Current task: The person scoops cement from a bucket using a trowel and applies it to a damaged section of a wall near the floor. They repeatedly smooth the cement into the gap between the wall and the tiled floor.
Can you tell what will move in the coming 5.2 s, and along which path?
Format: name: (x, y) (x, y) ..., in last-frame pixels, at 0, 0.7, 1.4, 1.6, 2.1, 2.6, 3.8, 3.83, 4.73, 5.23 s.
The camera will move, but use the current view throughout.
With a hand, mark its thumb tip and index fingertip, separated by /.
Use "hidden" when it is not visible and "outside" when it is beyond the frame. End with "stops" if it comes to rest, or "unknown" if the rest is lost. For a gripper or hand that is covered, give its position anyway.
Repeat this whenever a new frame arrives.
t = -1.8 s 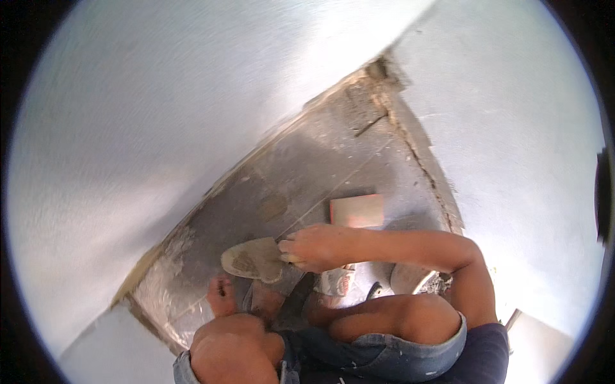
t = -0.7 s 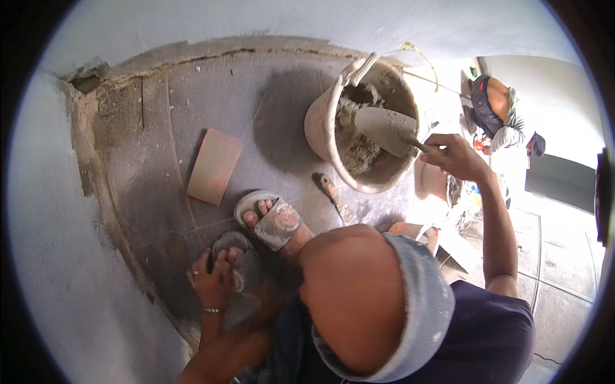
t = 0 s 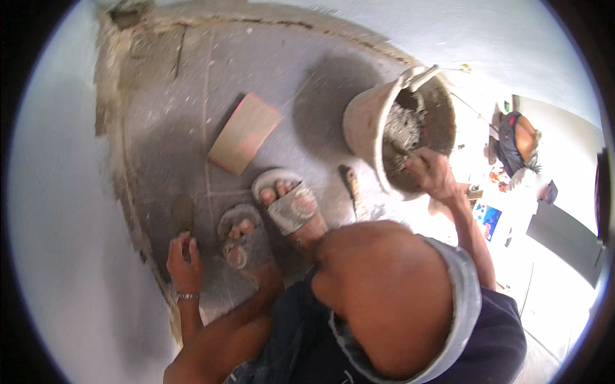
wooden-handled masonry trowel: (407, 156) (430, 136) (215, 171) (188, 31) (363, 37) (419, 138) (441, 139) (432, 133) (411, 120) (216, 67)
left hand: (191, 241)/(187, 236) (173, 191)/(171, 185) (186, 212)/(183, 207) (188, 210)/(186, 204) (181, 184)/(176, 174) (168, 177)/(154, 158) (171, 178)/(157, 160) (171, 178)/(157, 160) (165, 180)/(157, 168) (125, 182)/(121, 168)
right hand: (413, 161)/(417, 161) (437, 162)/(443, 151) (250, 125)/(233, 116) (211, 47)/(214, 49) (410, 52)/(406, 48) (435, 144)/(439, 161) (449, 142)/(451, 151) (442, 142)/(445, 152) (424, 140)/(418, 164) (213, 76)/(199, 80)

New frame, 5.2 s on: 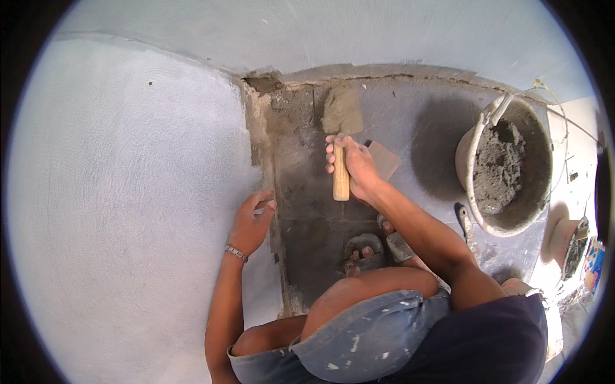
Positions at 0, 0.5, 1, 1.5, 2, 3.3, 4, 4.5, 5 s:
wooden-handled masonry trowel: (342, 130) (294, 126) (302, 145) (278, 135) (261, 125) (259, 143) (264, 152) (263, 200) (371, 130)
left hand: (274, 203)/(272, 193) (267, 210)/(269, 202) (265, 233)/(273, 227) (298, 263)/(301, 259) (296, 236)/(302, 233) (316, 258)/(324, 252) (312, 251)/(320, 247) (316, 267)/(316, 264) (321, 285)/(311, 275)
right hand: (340, 137)/(330, 139) (282, 147)/(285, 145) (297, 157)/(291, 166) (277, 137)/(269, 147) (264, 128)/(258, 144) (262, 151)/(262, 165) (268, 157)/(272, 175) (277, 195)/(295, 220) (376, 119)/(386, 145)

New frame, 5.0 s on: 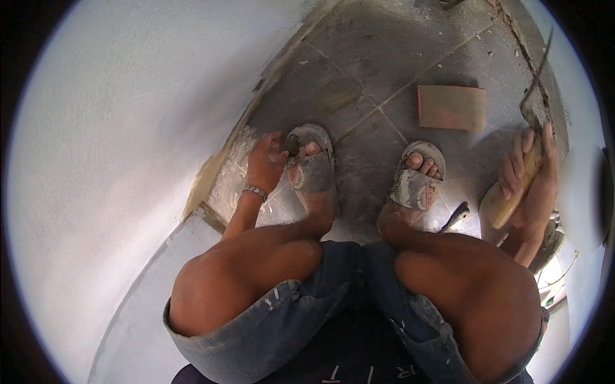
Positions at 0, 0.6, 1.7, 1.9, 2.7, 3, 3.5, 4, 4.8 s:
wooden-handled masonry trowel: (529, 115) (377, 123) (436, 111) (461, 122) (544, 292) (527, 242) (516, 244) (512, 256) (509, 261)
left hand: (281, 154)/(277, 135) (291, 157)/(282, 146) (299, 135)/(298, 121) (331, 94)/(325, 82) (313, 102)/(312, 79) (342, 84)/(343, 67) (350, 81)/(352, 73) (358, 41)/(358, 36) (336, 54)/(336, 51)
right hand: (544, 122)/(524, 141) (406, 134)/(410, 109) (453, 134)/(459, 116) (484, 149)/(491, 141) (546, 307)/(541, 315) (519, 257)/(519, 262) (506, 255)/(510, 256) (504, 271)/(504, 272) (504, 277)/(493, 279)

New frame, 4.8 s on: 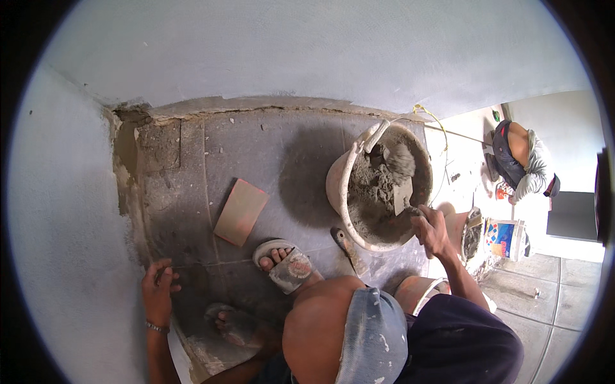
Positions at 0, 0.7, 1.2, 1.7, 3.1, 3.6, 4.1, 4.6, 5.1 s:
wooden-handled masonry trowel: (406, 203) (307, 151) (170, 119) (181, 102) (185, 123) (174, 114) (162, 112) (175, 123) (156, 105)
left hand: (168, 268)/(169, 262) (195, 287)/(196, 282) (208, 316)/(207, 311) (218, 298)/(217, 293) (235, 304)/(233, 301) stops
right hand: (416, 214)/(417, 223) (339, 161)/(341, 155) (190, 132)/(207, 130) (212, 122)/(208, 101) (198, 140)/(211, 130) (182, 130)/(200, 123) (165, 125)/(188, 120) (183, 143)/(204, 137) (156, 124)/(183, 130)

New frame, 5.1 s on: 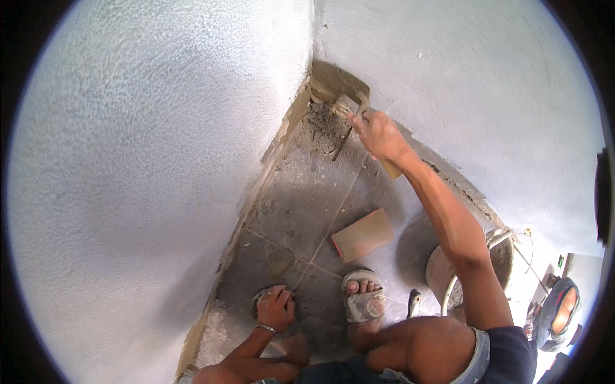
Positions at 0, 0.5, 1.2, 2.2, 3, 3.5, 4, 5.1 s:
wooden-handled masonry trowel: (358, 98) (349, 124) (356, 127) (391, 143) (376, 102) (385, 109) (383, 122) (362, 126)
right hand: (352, 114)/(366, 137) (350, 143)/(362, 150) (365, 150)/(375, 148) (392, 162)/(399, 161) (380, 133)/(388, 119) (380, 145)/(389, 128) (380, 154)/(389, 141) (374, 152)/(378, 136)

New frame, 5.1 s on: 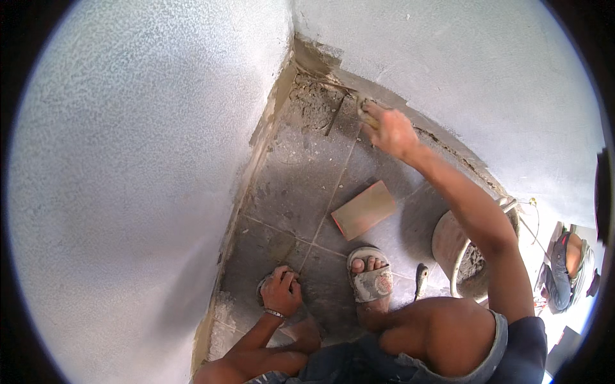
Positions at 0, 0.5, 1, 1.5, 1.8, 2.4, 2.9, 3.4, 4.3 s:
wooden-handled masonry trowel: (352, 95) (340, 87) (353, 64) (323, 119) (285, 119) (282, 107) (285, 99) (281, 107) (279, 116)
right hand: (367, 121)/(370, 104) (348, 111)/(352, 97) (350, 101)/(358, 88) (328, 129)/(323, 135) (294, 127)/(283, 143) (286, 107)/(280, 124) (283, 95)/(276, 113) (284, 107)/(277, 123) (281, 122)/(275, 134)

